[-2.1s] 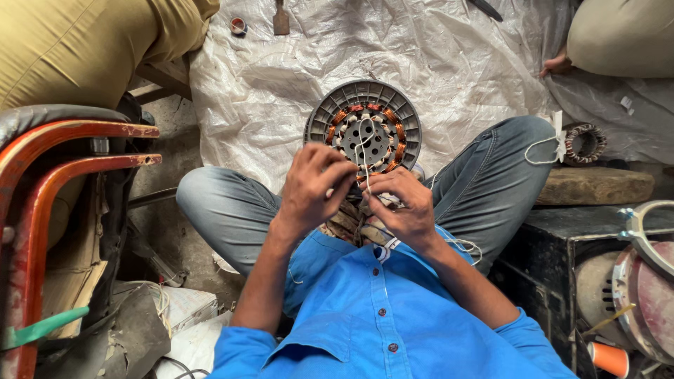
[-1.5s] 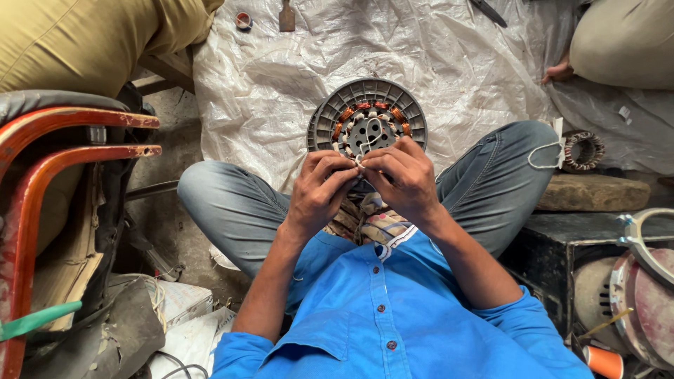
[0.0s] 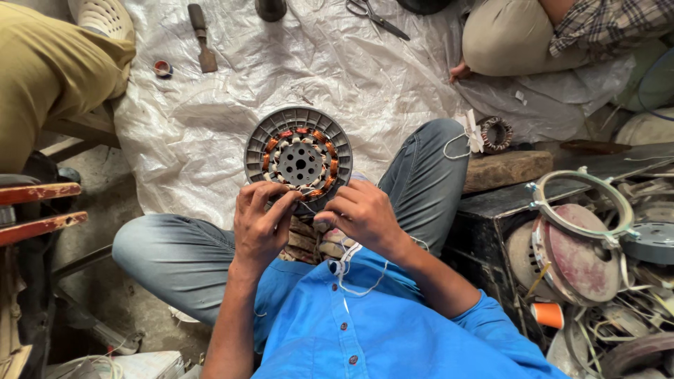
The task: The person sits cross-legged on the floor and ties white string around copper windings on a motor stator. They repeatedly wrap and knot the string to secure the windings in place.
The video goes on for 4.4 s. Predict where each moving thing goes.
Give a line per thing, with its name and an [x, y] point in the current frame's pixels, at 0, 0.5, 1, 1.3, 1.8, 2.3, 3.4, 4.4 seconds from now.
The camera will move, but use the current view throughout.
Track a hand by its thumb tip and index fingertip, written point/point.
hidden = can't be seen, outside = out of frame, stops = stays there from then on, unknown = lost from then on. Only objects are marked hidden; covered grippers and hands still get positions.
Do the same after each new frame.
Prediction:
white string: [343, 263] [308, 243] [299, 244] [297, 247] [297, 246] [316, 268] [312, 213] [283, 205]
left hand: [293, 206]/[298, 192] [294, 207]/[297, 193] [293, 205]/[289, 194] [291, 211]/[290, 200] [287, 215]/[290, 199] [314, 266]/[314, 257] [251, 244]/[260, 241] [133, 231]/[146, 219]
right hand: [315, 226]/[327, 210] [327, 297]/[327, 291] [302, 292]/[293, 291] [306, 296]/[293, 300] [311, 295]/[295, 298] [332, 285]/[324, 287] [368, 190]/[366, 181] [372, 186]/[370, 176]

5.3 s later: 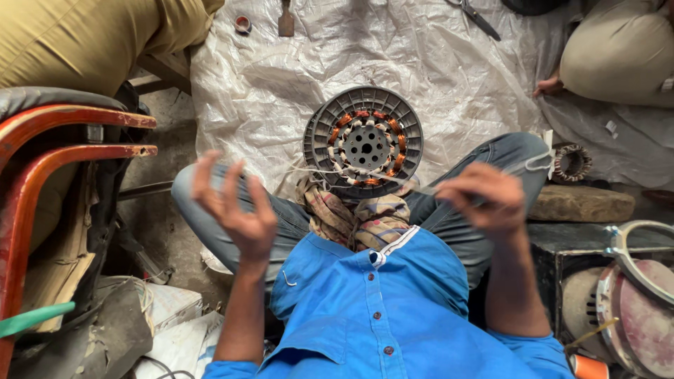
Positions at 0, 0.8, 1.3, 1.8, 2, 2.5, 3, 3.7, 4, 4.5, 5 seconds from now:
white string: [363, 178] [371, 198] [341, 185] [373, 207] [368, 202] [381, 209] [371, 222] [362, 198] [365, 204] [358, 189] [360, 185]
left hand: [254, 181]/[244, 170] [348, 209]/[335, 182] [248, 182]/[248, 174] [356, 218]/[356, 211] [313, 213]/[324, 208] [375, 242]/[367, 201] [356, 233]/[358, 224] [358, 207]/[352, 188] [360, 207]/[357, 203] [353, 196]/[342, 191] [354, 197]/[347, 192]
right hand: [441, 193]/[443, 185] [387, 222]/[387, 211] [428, 194]/[429, 184] [395, 212]/[395, 201] [427, 199]/[426, 188] [389, 236]/[387, 225] [419, 207]/[411, 194] [382, 205]/[378, 190] [374, 208]/[373, 197] [379, 193]/[383, 187] [381, 181]/[385, 180]

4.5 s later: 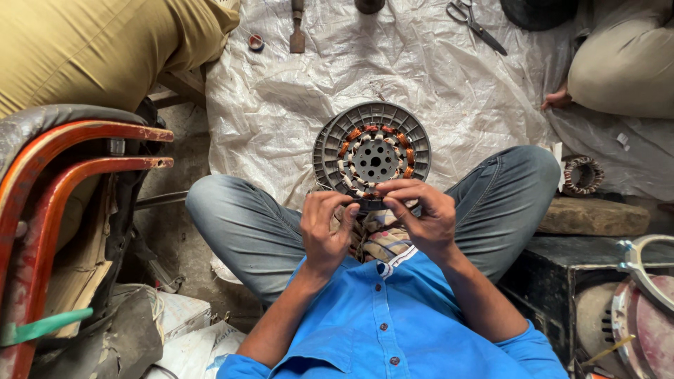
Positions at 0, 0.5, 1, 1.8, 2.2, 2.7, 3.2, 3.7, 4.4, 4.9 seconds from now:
white string: [363, 197] [366, 192] [366, 192] [354, 229] [346, 214] [360, 206] [426, 183] [446, 175] [456, 174] [406, 196]
left hand: [358, 204]/[347, 199] [360, 204]/[352, 199] [357, 207]/[364, 196] [374, 278]/[372, 272] [363, 244]/[372, 243] [361, 232]/[370, 226] [354, 230]/[362, 223] stops
right hand: [385, 201]/[389, 195] [387, 188]/[390, 188] [374, 184]/[377, 178] [369, 287]/[359, 280] [422, 240]/[412, 231] [419, 197]/[427, 172] [577, 137]/[588, 132] [595, 146]/[566, 145] [630, 131]/[625, 133] [482, 211]/[468, 217]

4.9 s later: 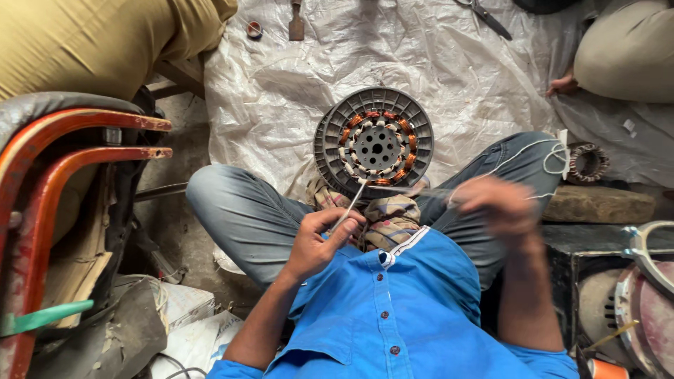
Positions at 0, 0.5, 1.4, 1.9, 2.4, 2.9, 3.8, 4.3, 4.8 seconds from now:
white string: [405, 189] [384, 203] [375, 191] [362, 209] [358, 235] [452, 207] [464, 182] [378, 177] [368, 175]
left hand: [355, 224]/[362, 222] [364, 229]/[371, 224] [355, 223]/[364, 221] [361, 202]/[360, 184] [361, 190]/[362, 173] [358, 196]/[362, 183] [377, 185]/[389, 170] [368, 167]/[371, 151] [358, 189]/[362, 178]
right hand: [482, 204]/[468, 210] [381, 239]/[379, 223] [400, 217]/[400, 203] [368, 236]/[368, 226] [375, 303]/[371, 299] [639, 238]/[597, 239] [371, 197]/[375, 183] [378, 193]/[380, 187] [370, 184]/[374, 178]

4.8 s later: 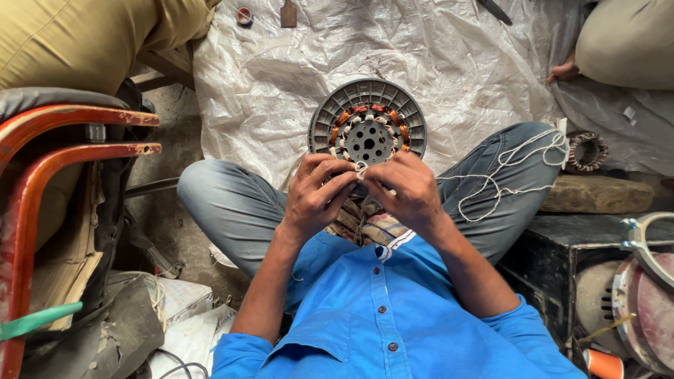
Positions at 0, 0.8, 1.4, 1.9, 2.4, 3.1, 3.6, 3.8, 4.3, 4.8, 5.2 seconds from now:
white string: [362, 171] [361, 165] [366, 191] [367, 179] [393, 244] [360, 192] [357, 195] [356, 195] [356, 199] [373, 221] [355, 194]
left hand: [352, 186]/[356, 174] [352, 186]/[360, 171] [354, 188]/[360, 173] [353, 185]/[357, 172] [356, 184]/[361, 171] [352, 184]/[358, 173] [352, 181]/[359, 171] [352, 181]/[358, 170] [354, 181]/[361, 171] [363, 235]/[380, 222] [364, 245]/[380, 231]
right hand: [364, 181]/[368, 174] [368, 168]/[375, 161] [369, 260]/[364, 252] [366, 192]/[375, 189] [376, 213]/[385, 204] [364, 213]/[359, 207] [355, 220]/[347, 217] [355, 221]/[346, 216] [352, 226]/[344, 219] [386, 234]/[395, 220] [450, 193]/[456, 190]

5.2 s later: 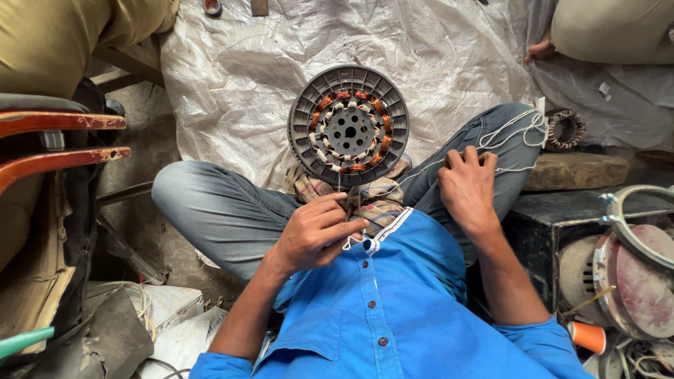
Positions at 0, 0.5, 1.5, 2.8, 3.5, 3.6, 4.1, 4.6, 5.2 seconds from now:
white string: [340, 187] [412, 175] [441, 168] [446, 153] [448, 154] [449, 153] [464, 149] [371, 174] [334, 212]
left hand: [353, 239]/[367, 224] [348, 236]/[366, 216] [344, 188]/[338, 188] [337, 178]/[331, 177] [335, 175]/[329, 171] [335, 176]/[330, 168] [342, 201]/[336, 200] [356, 219]/[350, 211] [355, 232]/[362, 200]
right hand: [437, 180]/[443, 178] [441, 178]/[443, 175] [359, 199]/[360, 188] [356, 161]/[359, 157] [352, 167]/[352, 159] [350, 169]/[351, 160] [377, 167]/[382, 148] [389, 200]/[393, 188] [361, 291]/[348, 285]

